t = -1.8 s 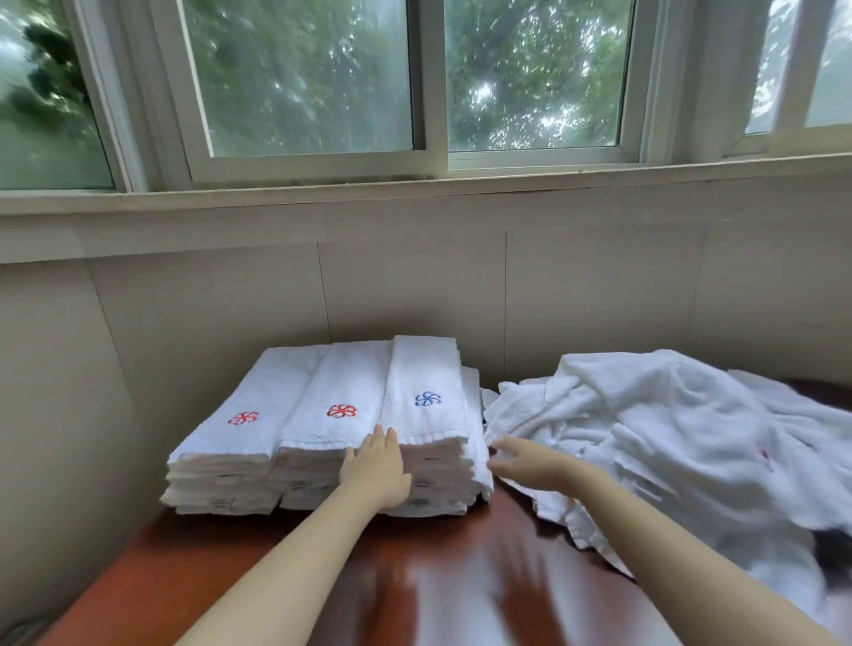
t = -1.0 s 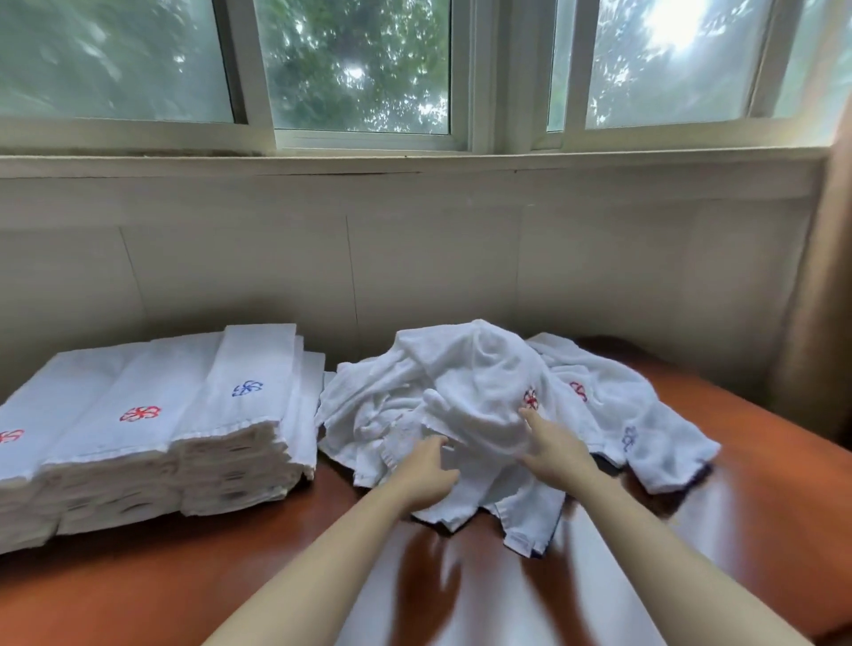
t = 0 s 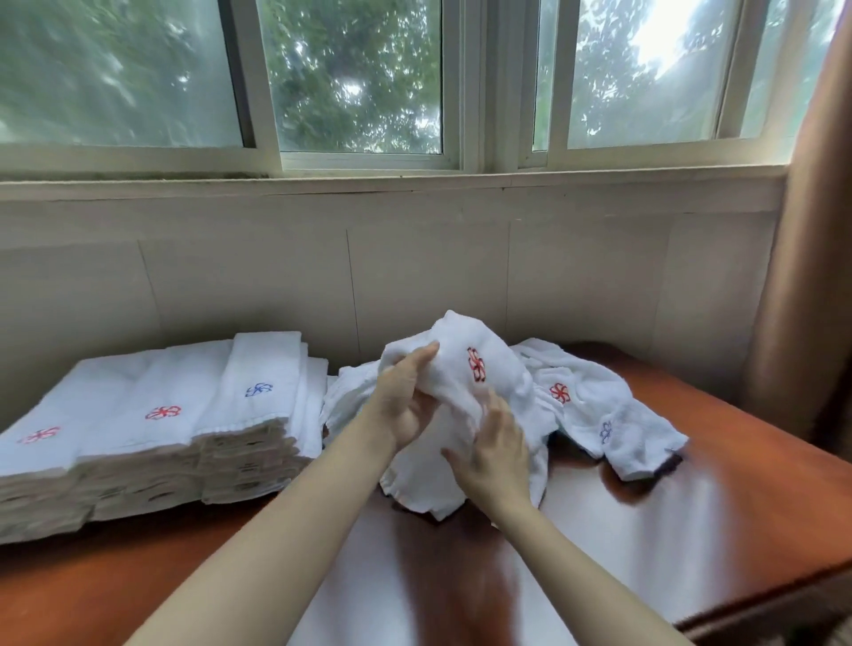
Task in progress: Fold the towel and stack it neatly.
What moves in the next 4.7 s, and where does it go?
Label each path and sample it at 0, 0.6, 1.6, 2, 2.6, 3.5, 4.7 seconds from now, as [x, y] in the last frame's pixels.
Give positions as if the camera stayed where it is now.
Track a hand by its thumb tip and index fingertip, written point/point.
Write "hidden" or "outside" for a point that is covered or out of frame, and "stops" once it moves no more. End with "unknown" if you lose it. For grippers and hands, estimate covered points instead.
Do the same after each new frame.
white towel with red flower emblem: [459, 393] [374, 250] [177, 478] [88, 580] [133, 560] [123, 561] [108, 557]
crumpled white towel: hidden [431, 441] [393, 524] [393, 519] [447, 400] [448, 376] [448, 376]
left hand: [442, 350]/[455, 359] [335, 186]/[288, 191] unknown
right hand: [447, 447]/[484, 397] [492, 216]/[474, 204] [281, 584]/[292, 538] [277, 595]/[320, 493] [476, 377]/[458, 353] [411, 436]/[390, 392] [320, 353]/[311, 351]

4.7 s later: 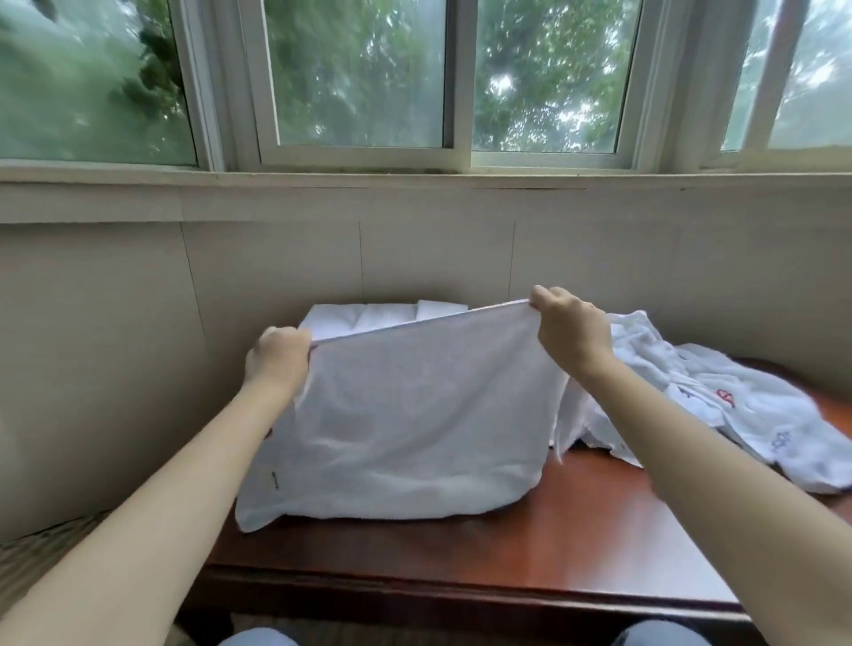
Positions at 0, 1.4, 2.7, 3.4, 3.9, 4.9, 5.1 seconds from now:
white towel with red flower emblem: [406, 420] [446, 526] [466, 547] [439, 546] [435, 536] [433, 524] [431, 531]
left hand: [304, 352]/[304, 352] [401, 473]/[383, 452] [379, 446]/[360, 429] [332, 450]/[316, 439] [339, 429]/[351, 420] [233, 444]/[248, 432] [221, 487]/[235, 479]
right hand: [550, 312]/[541, 310] [518, 460]/[521, 454] [619, 472]/[625, 427] [545, 462]/[539, 439] [533, 444]/[526, 430] [556, 432]/[569, 437] [562, 454]/[568, 454]

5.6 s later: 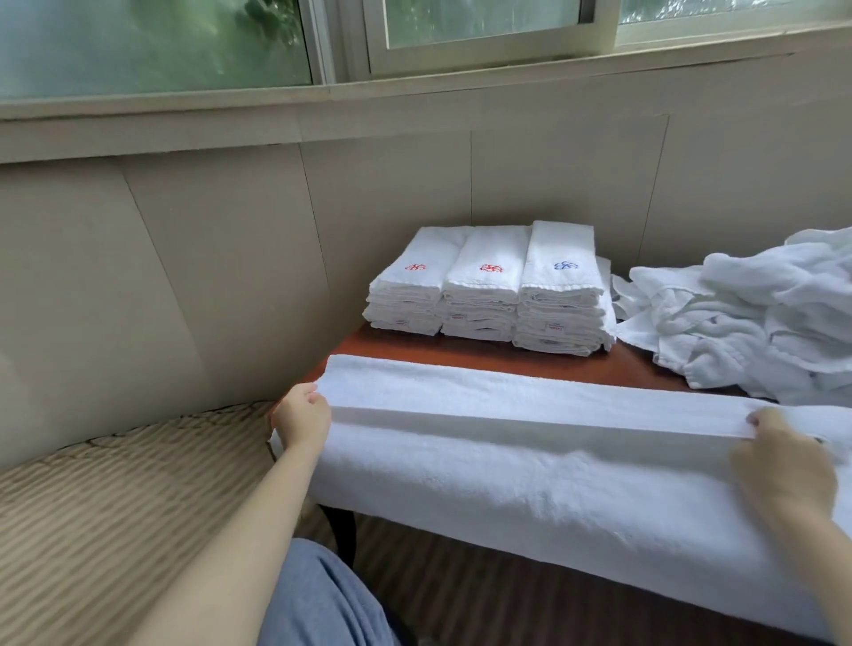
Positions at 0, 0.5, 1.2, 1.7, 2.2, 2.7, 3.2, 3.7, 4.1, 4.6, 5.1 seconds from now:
white towel with red flower emblem: [539, 466] [550, 470] [566, 480] [566, 485] [550, 483] [550, 483] [513, 472] [525, 460] [526, 466] [529, 471] [520, 469]
left hand: [307, 398]/[312, 384] [377, 397]/[381, 394] [623, 394]/[612, 379] [633, 416]/[616, 378] [612, 419]/[609, 385] [504, 391]/[500, 368] [303, 401]/[309, 408] [293, 389]/[295, 389] [285, 394]/[291, 389] [287, 397]/[276, 389] [384, 361]/[388, 357]
right hand: [755, 457]/[752, 434] [755, 457]/[749, 453] outside [788, 418]/[801, 397] [729, 420]/[767, 411] [661, 406]/[673, 387] [485, 442]/[489, 424] [493, 419]/[488, 421] [485, 445]/[478, 432] [601, 403]/[600, 388] [648, 386]/[640, 387]

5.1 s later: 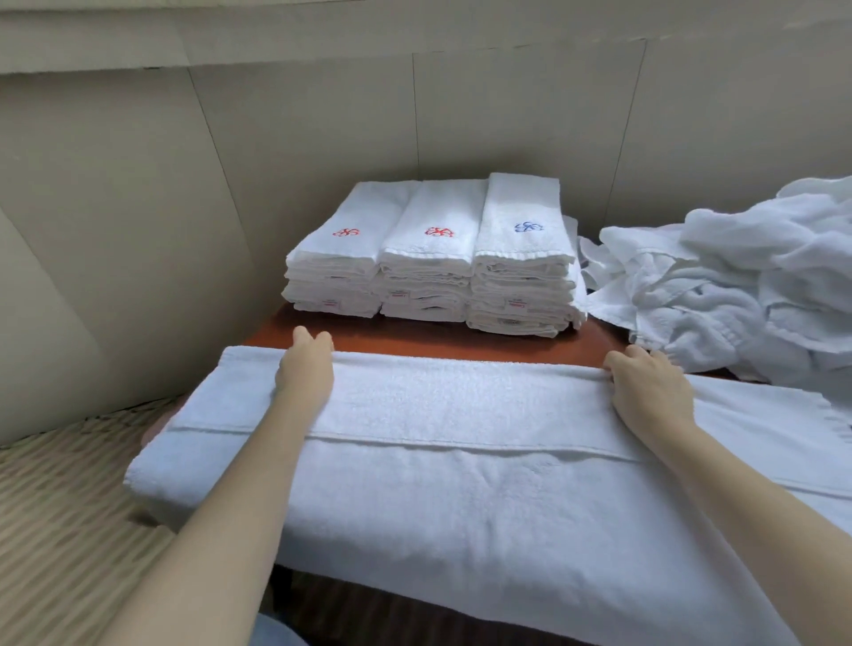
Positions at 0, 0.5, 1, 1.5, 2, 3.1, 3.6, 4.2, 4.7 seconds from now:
white towel with red flower emblem: [479, 466] [481, 453] [488, 443] [492, 454] [479, 399] [470, 395] [484, 400] [484, 401] [496, 406]
left hand: [306, 354]/[314, 347] [315, 359]/[283, 347] [181, 434]/[133, 433] [149, 439]/[162, 413] [197, 360]/[195, 352] [228, 351]/[223, 350] [299, 348]/[322, 327] [430, 345]/[424, 353] [426, 338]/[419, 347]
right hand: [628, 374]/[618, 374] [603, 392]/[602, 371] [481, 611]/[449, 495] [526, 636]/[427, 533] [531, 361]/[513, 361] [513, 354]/[514, 353] [587, 383]/[574, 372] [846, 378]/[843, 383] [829, 403]/[830, 380]

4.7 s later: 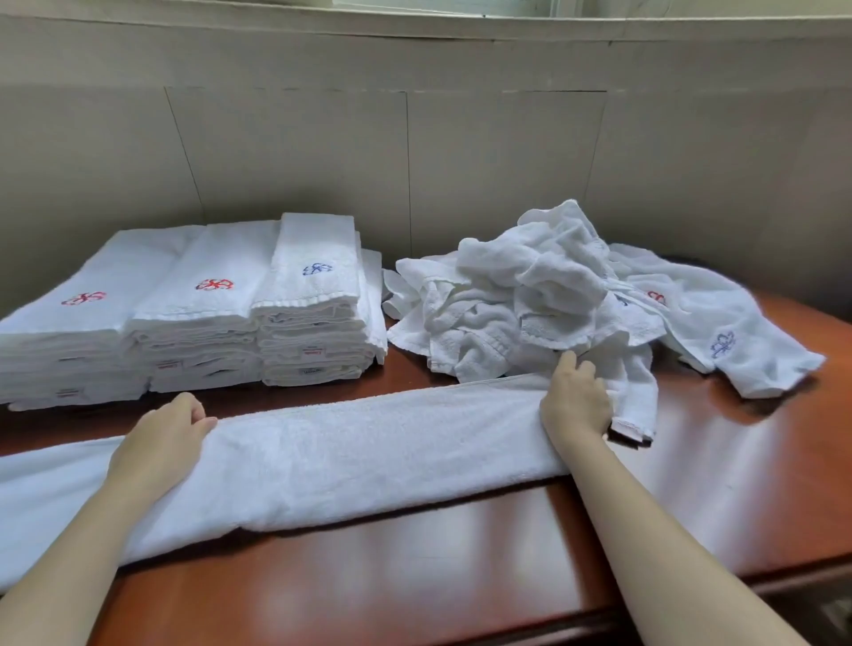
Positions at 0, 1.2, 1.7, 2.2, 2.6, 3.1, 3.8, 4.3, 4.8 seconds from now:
white towel with red flower emblem: [306, 469] [315, 460] [311, 462] [301, 467] [306, 463] [303, 461] [292, 461] [306, 461] [352, 427]
left hand: [206, 413]/[196, 427] [67, 447]/[50, 429] outside outside outside outside outside outside [318, 423]/[310, 338]
right hand: [570, 391]/[569, 370] [427, 421]/[422, 395] [244, 466]/[241, 438] [236, 469]/[228, 440] [234, 470]/[227, 440] [232, 466]/[225, 438] [238, 466]/[231, 440] [252, 486]/[249, 466] [398, 359]/[345, 389]

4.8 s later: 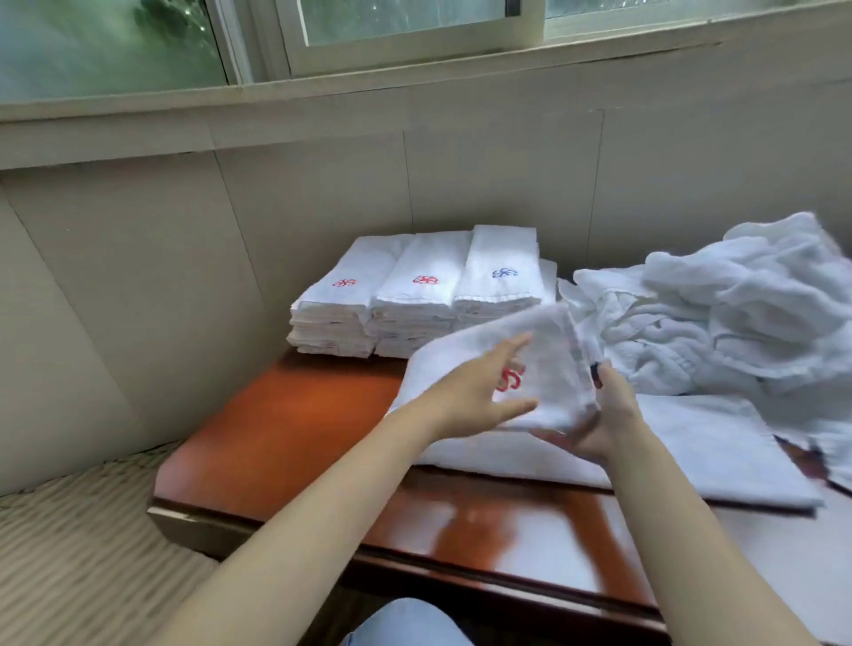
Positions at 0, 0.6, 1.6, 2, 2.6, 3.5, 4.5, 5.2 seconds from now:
white towel with red flower emblem: [532, 406] [544, 425] [606, 441] [556, 431] [547, 431] [547, 435] [515, 497] [416, 309]
left hand: [514, 391]/[514, 325] [483, 388]/[486, 373] [519, 409]/[481, 395] [454, 389]/[428, 383] [419, 391]/[429, 393] [503, 394]/[490, 367] [433, 394]/[421, 397] [389, 203]/[394, 179]
right hand: [582, 355]/[530, 374] [638, 429]/[620, 366] [783, 444]/[797, 420] [718, 444]/[709, 416] [699, 453]/[712, 437] [638, 416]/[632, 400] [568, 461]/[602, 485] [487, 214]/[479, 217]

